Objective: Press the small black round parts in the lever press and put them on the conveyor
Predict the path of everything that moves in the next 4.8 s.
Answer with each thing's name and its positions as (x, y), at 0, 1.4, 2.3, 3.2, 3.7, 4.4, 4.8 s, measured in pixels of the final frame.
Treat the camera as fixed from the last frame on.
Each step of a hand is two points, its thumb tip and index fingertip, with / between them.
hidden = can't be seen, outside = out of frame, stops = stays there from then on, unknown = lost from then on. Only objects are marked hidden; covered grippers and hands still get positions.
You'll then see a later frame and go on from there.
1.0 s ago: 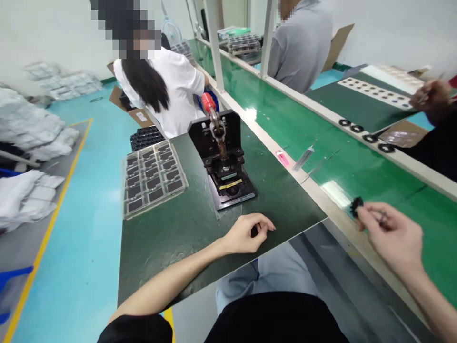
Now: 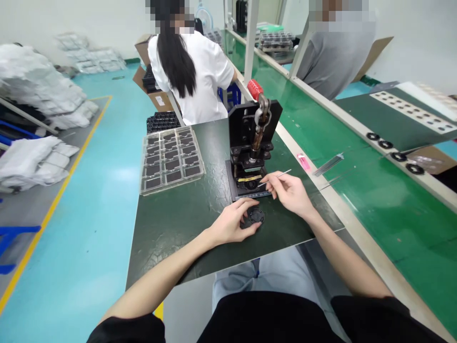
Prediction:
thin white stick: (274, 178) (256, 177) (267, 200) (276, 195) (284, 208) (264, 175) (281, 177)
left hand: (258, 225)/(260, 206) (260, 230)/(256, 207) (264, 230)/(252, 206) (264, 229)/(247, 208) (264, 228)/(248, 210) stops
right hand: (268, 176)/(262, 184) (249, 177)/(254, 183) (258, 207)/(261, 212) (265, 200)/(267, 206) (289, 201)/(277, 187) (266, 178)/(265, 171) (274, 181)/(274, 186)

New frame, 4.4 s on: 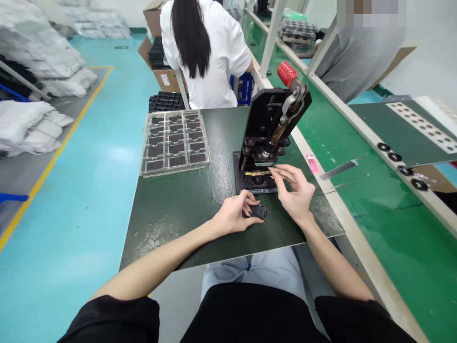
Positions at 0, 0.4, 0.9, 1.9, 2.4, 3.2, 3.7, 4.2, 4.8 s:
small black round part: (259, 212) (259, 212) (259, 211) (259, 210) (255, 177) stops
thin white stick: (276, 171) (294, 176) (276, 199) (325, 193) (318, 198) (297, 209) stops
red-handled press lever: (287, 74) (287, 74) (287, 74) (287, 74) (287, 74) (287, 74) (286, 113) (284, 148) (286, 69)
left hand: (264, 225)/(252, 204) (264, 224)/(252, 204) (263, 224)/(252, 204) (263, 224)/(252, 204) (260, 184)/(246, 171) (254, 188)/(240, 169) (257, 188)/(237, 173) stops
right hand: (274, 175)/(274, 168) (282, 179)/(281, 184) (269, 202)/(272, 210) (313, 192)/(310, 197) (310, 196)/(300, 199) (331, 166)/(323, 164) unknown

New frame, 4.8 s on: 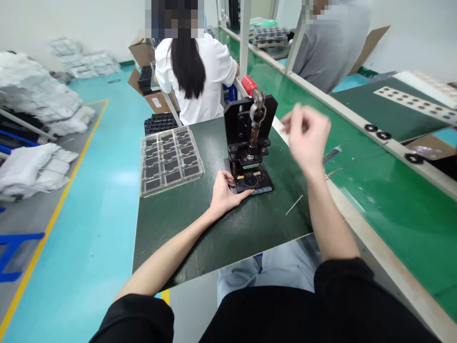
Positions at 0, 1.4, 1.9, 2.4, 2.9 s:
small black round part: (250, 180) hidden (411, 143) stops
thin white stick: (294, 205) (294, 205) (294, 205) (283, 206) (357, 195)
left hand: (252, 191)/(231, 180) (254, 206)/(255, 208) stops

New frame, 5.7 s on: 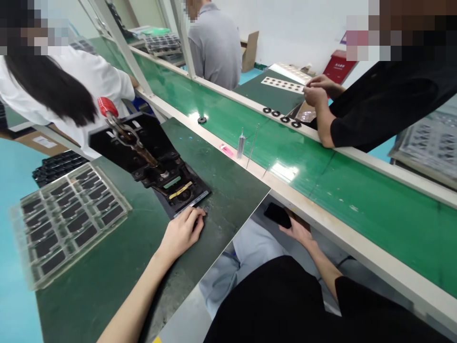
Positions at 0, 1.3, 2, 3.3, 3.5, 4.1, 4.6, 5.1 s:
small black round part: (202, 120) (202, 120) (202, 120) (202, 120) (207, 132) (256, 181) (191, 233) (192, 238)
thin white stick: (266, 171) (266, 171) (266, 171) hidden hidden (292, 170) (217, 216) (193, 188)
left hand: (201, 217)/(203, 216) (201, 217)/(204, 217) (201, 218)/(205, 218) (202, 219)/(206, 219) (202, 219)/(206, 220) (207, 222)/(210, 220) (213, 226)/(208, 209) (212, 224)/(217, 214)

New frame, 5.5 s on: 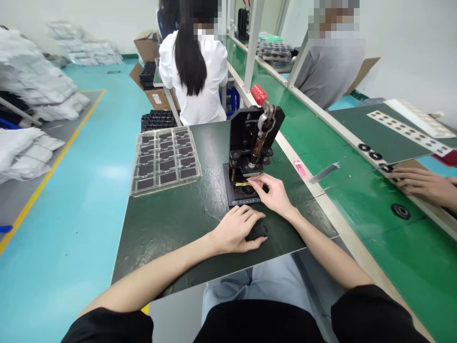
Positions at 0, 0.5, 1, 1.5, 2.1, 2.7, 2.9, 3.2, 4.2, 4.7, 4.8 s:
thin white stick: (254, 181) (285, 187) (269, 209) (267, 210) (292, 202) (292, 208) (295, 199) (289, 211) (267, 212) (285, 205) (305, 199)
left hand: (266, 239)/(265, 218) (263, 232)/(264, 217) (263, 235)/(260, 213) (264, 235)/(260, 211) (263, 234)/(258, 209) (264, 235)/(259, 211) (264, 235)/(259, 212) (266, 236)/(260, 211) (265, 235)/(260, 212) (265, 234)/(255, 213) (265, 234)/(254, 213)
right hand: (251, 181)/(249, 185) (271, 192)/(272, 198) (264, 213)/(266, 221) (264, 214)/(265, 222) (279, 208)/(277, 211) (288, 208)/(276, 198) (292, 207)/(289, 186) (286, 213)/(289, 200) (264, 214)/(264, 222) (283, 204)/(279, 208) (303, 199)/(295, 196)

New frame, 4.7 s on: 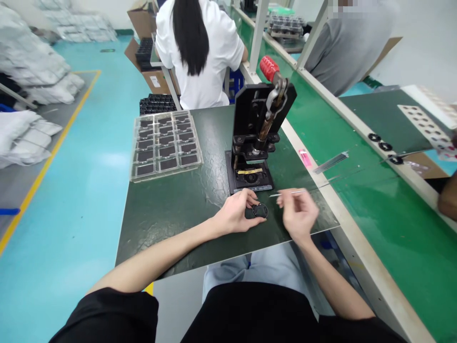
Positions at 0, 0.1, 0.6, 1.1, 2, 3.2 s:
small black round part: (257, 211) (257, 211) (247, 180) (248, 176) stops
thin white stick: (286, 193) (307, 188) (304, 190) (302, 188) (306, 37) hidden
red-handled press lever: (269, 69) (269, 69) (269, 69) (269, 69) (276, 49) (264, 73)
left hand: (264, 222)/(255, 201) (265, 222)/(254, 201) (253, 188)/(241, 174) (252, 182)/(242, 169) (251, 187)/(228, 159) (251, 186)/(227, 163)
right hand: (285, 192)/(280, 196) (306, 187)/(297, 185) (299, 186)/(289, 185) (301, 186)/(291, 186) (268, 48)/(281, 77) (270, 55)/(280, 87)

